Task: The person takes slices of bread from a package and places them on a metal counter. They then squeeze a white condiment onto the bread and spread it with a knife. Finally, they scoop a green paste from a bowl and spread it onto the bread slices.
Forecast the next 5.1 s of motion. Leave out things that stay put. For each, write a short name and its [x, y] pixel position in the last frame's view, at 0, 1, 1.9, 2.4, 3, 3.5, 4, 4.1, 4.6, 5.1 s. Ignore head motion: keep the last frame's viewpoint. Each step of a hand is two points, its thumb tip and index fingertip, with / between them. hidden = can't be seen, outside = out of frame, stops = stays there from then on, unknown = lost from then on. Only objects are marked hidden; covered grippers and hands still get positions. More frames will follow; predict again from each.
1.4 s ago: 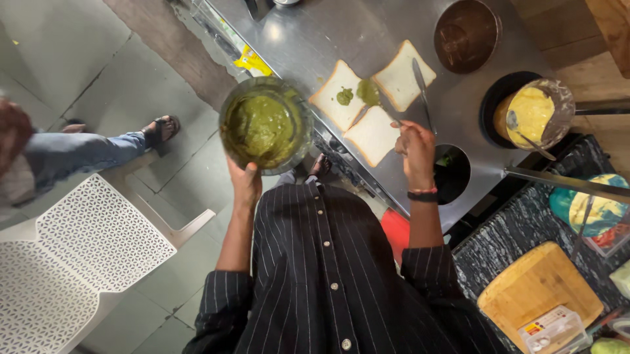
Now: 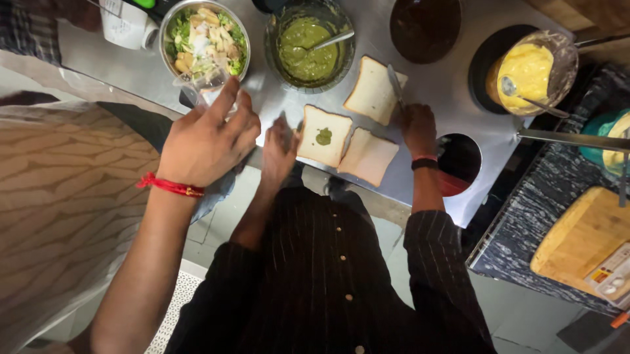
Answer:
metal butter knife: [397, 88] [335, 120] [457, 207] [508, 297] [487, 288] [504, 270] [513, 276] [509, 273] [458, 294] [506, 284]
bread slice with green paste: [324, 136] [297, 150] [391, 256] [431, 248] [432, 238] [424, 236] [442, 258] [441, 256] [434, 238] [438, 247]
left hand: [298, 135]/[282, 121] [263, 166]/[279, 159] [364, 250]/[421, 239] [421, 271]/[477, 236] [429, 254]/[474, 220] [411, 234]/[460, 223] [454, 268]/[508, 245] [460, 269]/[503, 240] [444, 247]/[480, 222] [447, 259]/[499, 236]
right hand: [404, 114]/[407, 112] [329, 147]/[338, 146] [445, 238]/[447, 230] [503, 316]/[505, 303] [477, 298]/[484, 287] [497, 291]/[487, 282] [503, 293]/[506, 285] [497, 291]/[503, 283] [462, 312]/[455, 303] [503, 300]/[499, 294]

